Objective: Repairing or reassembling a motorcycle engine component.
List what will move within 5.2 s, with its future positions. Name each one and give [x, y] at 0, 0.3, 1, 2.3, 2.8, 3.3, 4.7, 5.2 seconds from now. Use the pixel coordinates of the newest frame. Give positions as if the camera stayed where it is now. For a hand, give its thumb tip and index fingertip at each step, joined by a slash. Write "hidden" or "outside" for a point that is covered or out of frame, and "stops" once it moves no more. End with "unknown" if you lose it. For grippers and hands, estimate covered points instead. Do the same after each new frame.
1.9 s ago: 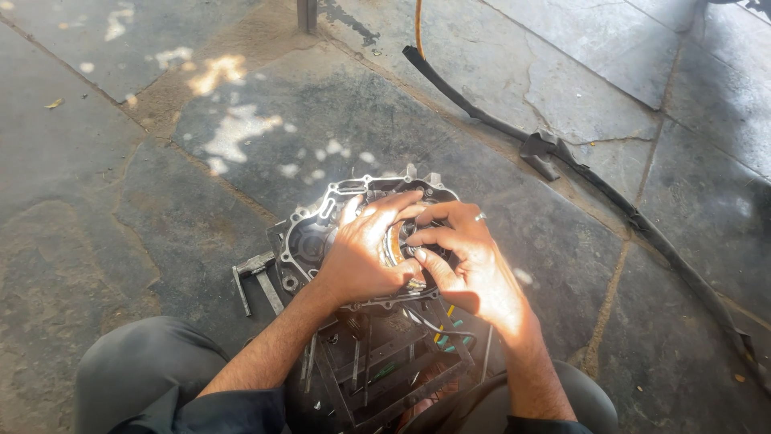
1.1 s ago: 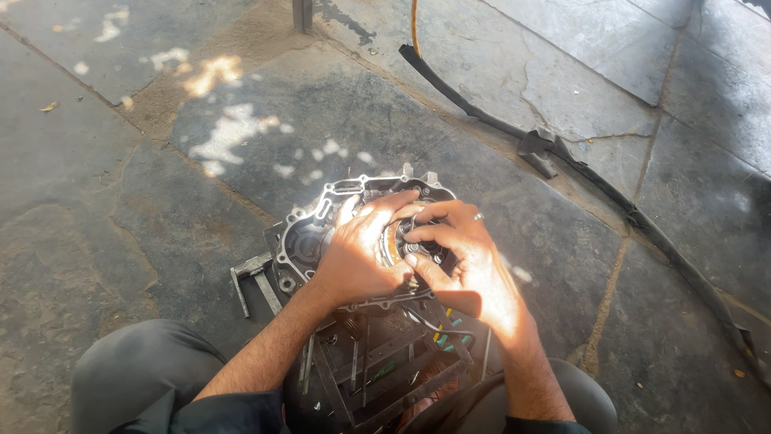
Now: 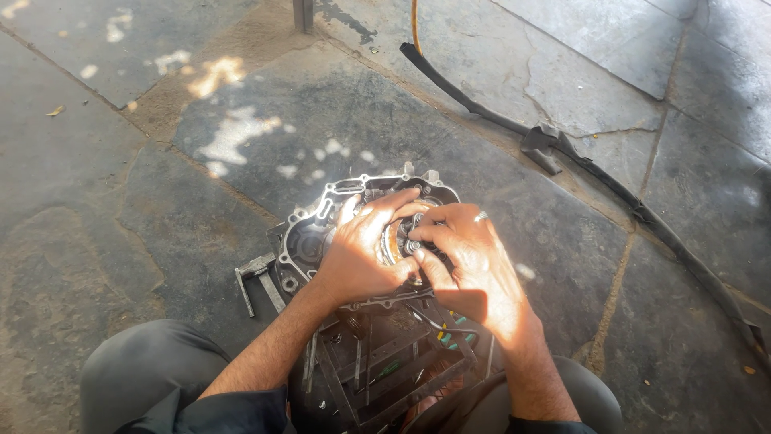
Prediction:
left hand: [411, 258]/[418, 205] [410, 260]/[418, 207] [410, 260]/[410, 192] stops
right hand: [419, 255]/[419, 237] [414, 254]/[413, 238] [415, 255]/[409, 240] [415, 254]/[416, 234] [419, 259]/[413, 235] [424, 227]/[432, 211] [424, 221]/[418, 205] [425, 221]/[429, 205]

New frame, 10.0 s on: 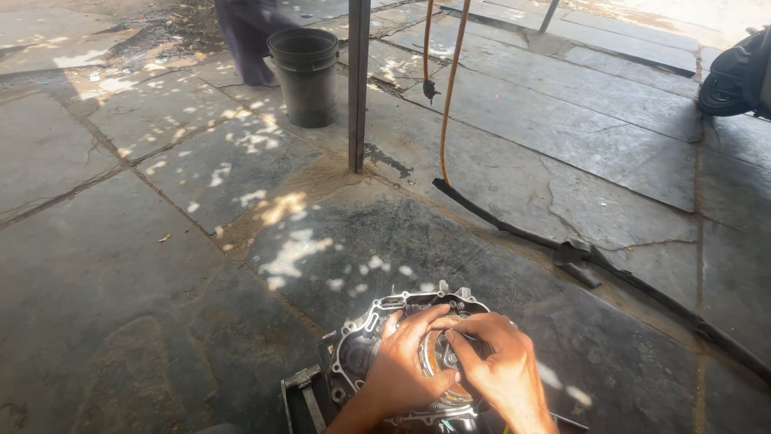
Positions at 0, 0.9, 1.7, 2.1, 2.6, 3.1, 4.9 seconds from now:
left hand: [452, 379]/[443, 306] [443, 365]/[439, 307] [452, 375]/[444, 317] stops
right hand: [453, 338]/[459, 327] [446, 369]/[448, 350] [467, 356]/[491, 367] [468, 363]/[479, 363] [471, 373]/[470, 360] [466, 368]/[479, 359] unknown

